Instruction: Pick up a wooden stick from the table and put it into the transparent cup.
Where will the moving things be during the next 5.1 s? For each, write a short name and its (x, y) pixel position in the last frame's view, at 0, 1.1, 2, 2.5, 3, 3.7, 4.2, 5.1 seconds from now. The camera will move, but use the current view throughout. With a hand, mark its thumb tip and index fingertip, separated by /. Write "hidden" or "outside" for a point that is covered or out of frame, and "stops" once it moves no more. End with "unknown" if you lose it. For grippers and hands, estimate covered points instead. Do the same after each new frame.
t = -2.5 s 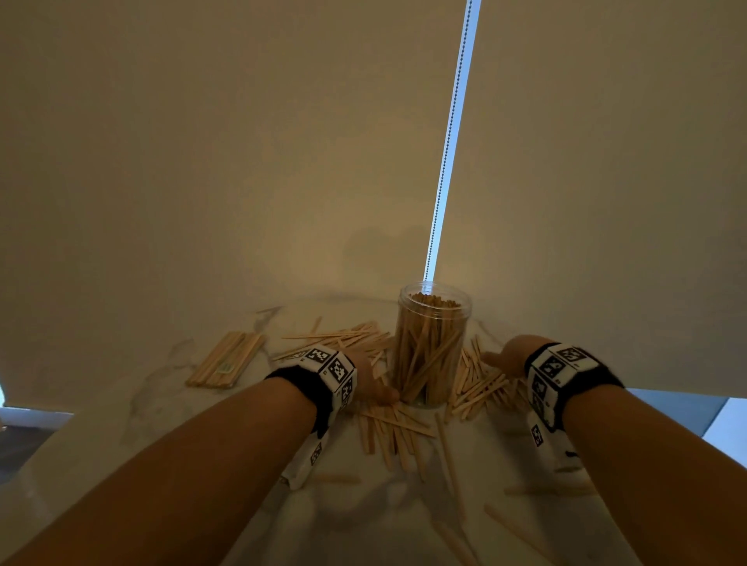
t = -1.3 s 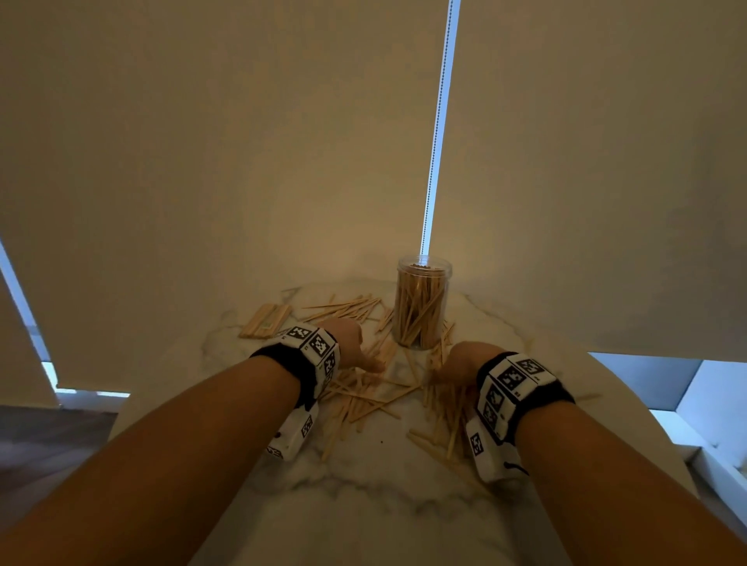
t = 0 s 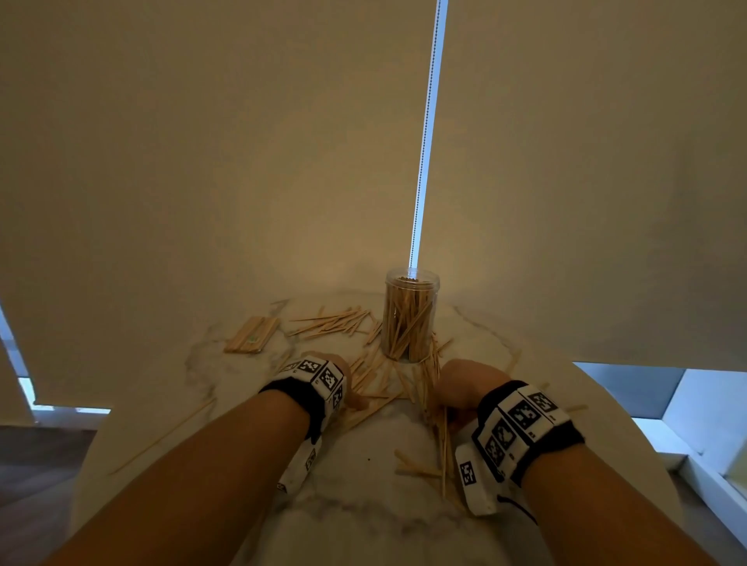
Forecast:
bundle of wooden sticks: (362, 378) (343, 305) (357, 285) (347, 287) (345, 293) (395, 271) (400, 283) (319, 284)
bundle of wooden sticks: (434, 403) (409, 358) (376, 341) stops
left hand: (370, 399)/(330, 393) (339, 314)/(345, 323) (369, 285)/(377, 302) (358, 283)/(366, 290) (348, 278)/(355, 281) (404, 285)/(412, 287) (422, 291)/(399, 315) (301, 233)/(318, 258)
right hand: (431, 405)/(437, 417) (414, 338)/(421, 349) (373, 303)/(369, 320) (355, 293)/(347, 294) (366, 265)/(366, 276) (370, 260)/(387, 258) (407, 231)/(420, 222) (352, 338)/(364, 311)

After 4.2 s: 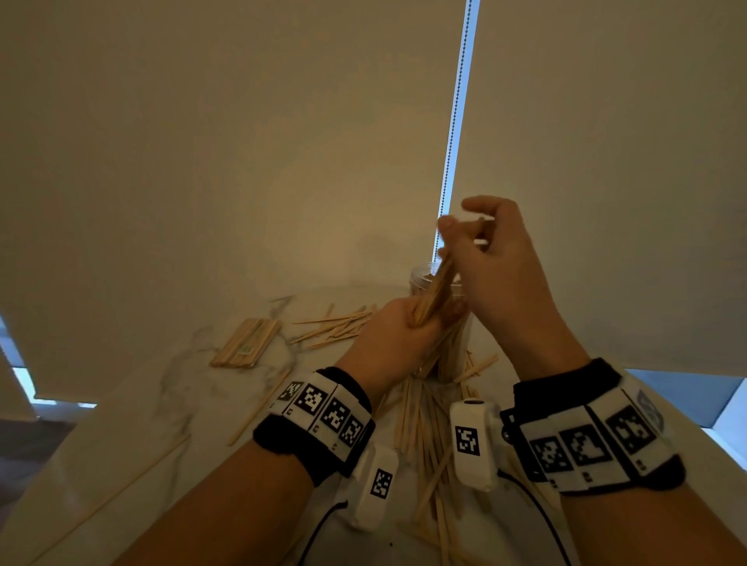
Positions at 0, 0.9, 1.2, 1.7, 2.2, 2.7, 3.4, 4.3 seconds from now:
bundle of wooden sticks: (435, 289) (322, 289) (355, 281) (390, 304) (400, 341) (386, 301) (381, 281) (478, 262)
left hand: (468, 302)/(433, 335) (298, 219)/(320, 253) (342, 240)/(356, 254) (334, 225)/(338, 239) (416, 303)/(403, 331) (376, 239)/(379, 282) (357, 241)/(369, 271) (457, 296)/(405, 264)
right hand: (448, 216)/(464, 202) (368, 369)/(383, 325) (374, 329)/(386, 329) (408, 319)/(418, 337) (393, 373)/(412, 349) (405, 267)/(426, 311) (404, 248)/(417, 284) (491, 225)/(512, 254)

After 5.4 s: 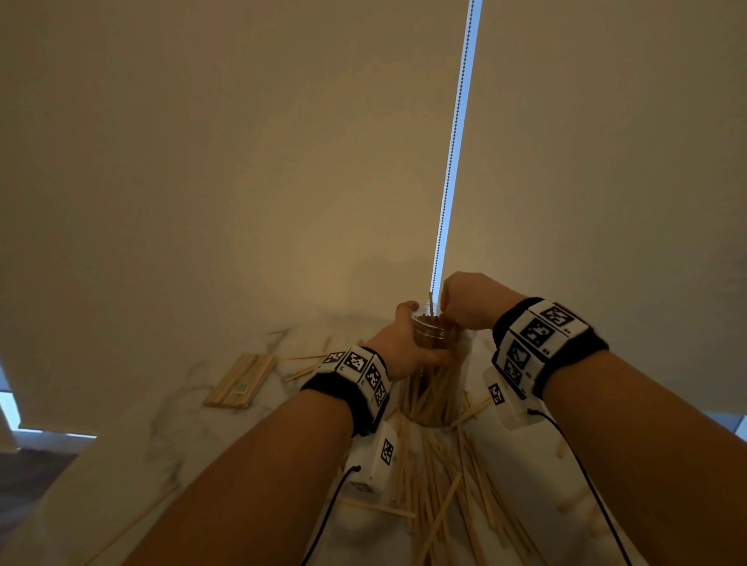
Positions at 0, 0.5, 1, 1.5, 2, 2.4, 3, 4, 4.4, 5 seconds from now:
bundle of wooden sticks: (441, 484) (441, 484) (441, 484) (441, 484) (441, 484) (435, 485) (420, 490) (461, 440) (441, 371) (359, 352)
left hand: (453, 357)/(414, 303) (452, 359)/(415, 303) (453, 358)/(413, 303) (448, 360)/(417, 308) (446, 381)/(410, 340) (415, 468)/(391, 442) (396, 497)/(348, 454) (369, 422)/(357, 419) (398, 328)/(409, 357) (356, 307)/(370, 328)
right hand: (443, 309)/(447, 303) (437, 312)/(429, 316) (440, 283)/(433, 289) (417, 307)/(418, 312) (431, 304)/(435, 321) (450, 474)/(464, 463) (443, 507)/(465, 490) (470, 453)/(481, 469) (436, 356)/(431, 364) (370, 370)/(385, 358)

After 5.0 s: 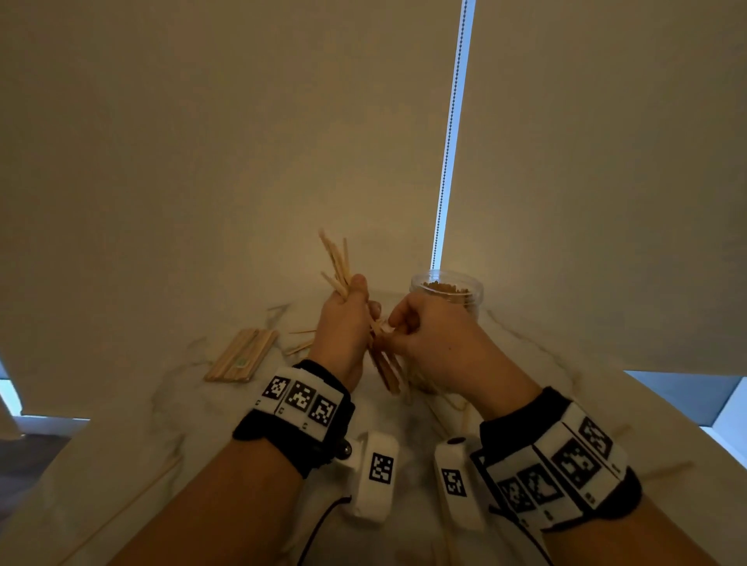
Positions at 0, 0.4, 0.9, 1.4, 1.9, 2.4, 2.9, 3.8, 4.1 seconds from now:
bundle of wooden sticks: (362, 317) (332, 293) (342, 278) (313, 278) (349, 300) (370, 278) (427, 317) (401, 305) (400, 292)
left hand: (357, 273)/(371, 294) (323, 248)/(338, 269) (342, 240)/(360, 270) (296, 227)/(317, 257) (361, 256)/(362, 282) (401, 265)/(385, 295) (435, 329)/(415, 330) (402, 259)/(375, 243) (309, 203)/(350, 241)
right hand: (373, 336)/(389, 323) (386, 373)/(391, 358) (361, 353)/(361, 352) (402, 349)/(401, 336) (367, 353)/(385, 353) (404, 299)/(399, 314) (445, 236)/(424, 290) (443, 269)/(459, 312) (450, 257)/(473, 310)

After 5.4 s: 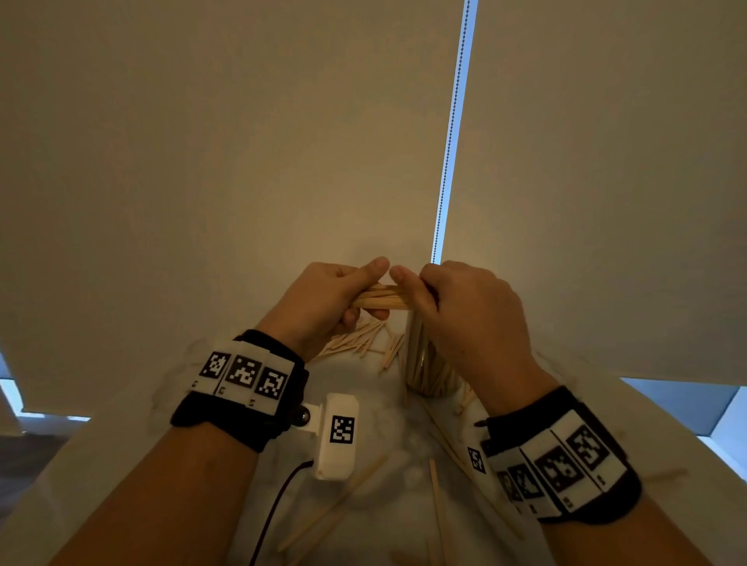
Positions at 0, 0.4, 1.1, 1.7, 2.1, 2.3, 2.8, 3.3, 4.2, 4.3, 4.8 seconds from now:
bundle of wooden sticks: (385, 298) (411, 305) (394, 294) (460, 268) (474, 271) (462, 290) (446, 299) (445, 302) hidden hidden hidden
small bunch of wooden sticks: hidden hidden hidden hidden hidden hidden hidden hidden (332, 518) (330, 517) (382, 472)
left hand: (386, 257)/(391, 297) (417, 260)/(411, 301) (397, 249)/(387, 277) (399, 255)/(397, 273) (489, 315)/(409, 261) (469, 323)/(420, 271) (458, 323)/(416, 272) (457, 324)/(413, 273) outside/(298, 513) outside/(310, 509) (355, 488)/(348, 466)
right hand: (397, 268)/(432, 307) (431, 255)/(445, 304) (416, 256)/(436, 300) (499, 224)/(512, 271) (487, 224)/(502, 231) (447, 261)/(463, 245) (435, 273)/(449, 271) (443, 267)/(440, 276) (420, 553)/(473, 510) (425, 552)/(469, 521) (447, 513)/(460, 494)

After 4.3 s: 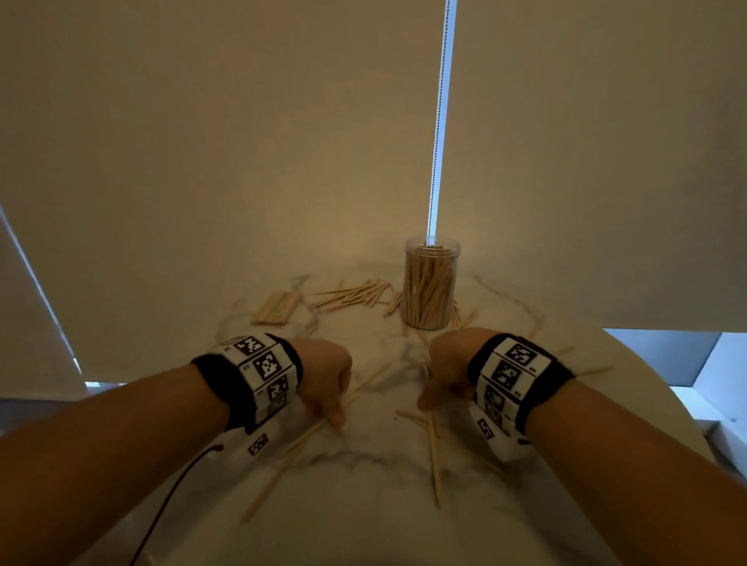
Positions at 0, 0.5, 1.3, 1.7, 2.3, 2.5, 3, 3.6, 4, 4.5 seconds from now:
small bunch of wooden sticks: (353, 392) (387, 370) (397, 309) (344, 353) (357, 367) (355, 309) (334, 299) (247, 336) (289, 319) (299, 313)
wooden stick: (434, 460) (434, 460) (434, 460) (415, 434) (431, 344) (430, 331) hidden hidden hidden hidden
left hand: (345, 422)/(339, 391) (368, 379)/(363, 369) (409, 278)/(419, 313) (356, 373)/(327, 381) (355, 374)/(342, 382) (367, 308)/(358, 329) (344, 281)/(351, 302) (243, 375)/(224, 369) (298, 332)/(281, 349) (304, 339)/(283, 341)
right hand: (416, 406)/(447, 392) (432, 389)/(443, 382) (403, 313)/(407, 323) (428, 440)/(433, 412) (435, 389)/(457, 398) (425, 347)/(435, 362) (383, 358)/(401, 367) (441, 385)/(448, 391) (505, 325)/(519, 336) (539, 349)/(544, 350)

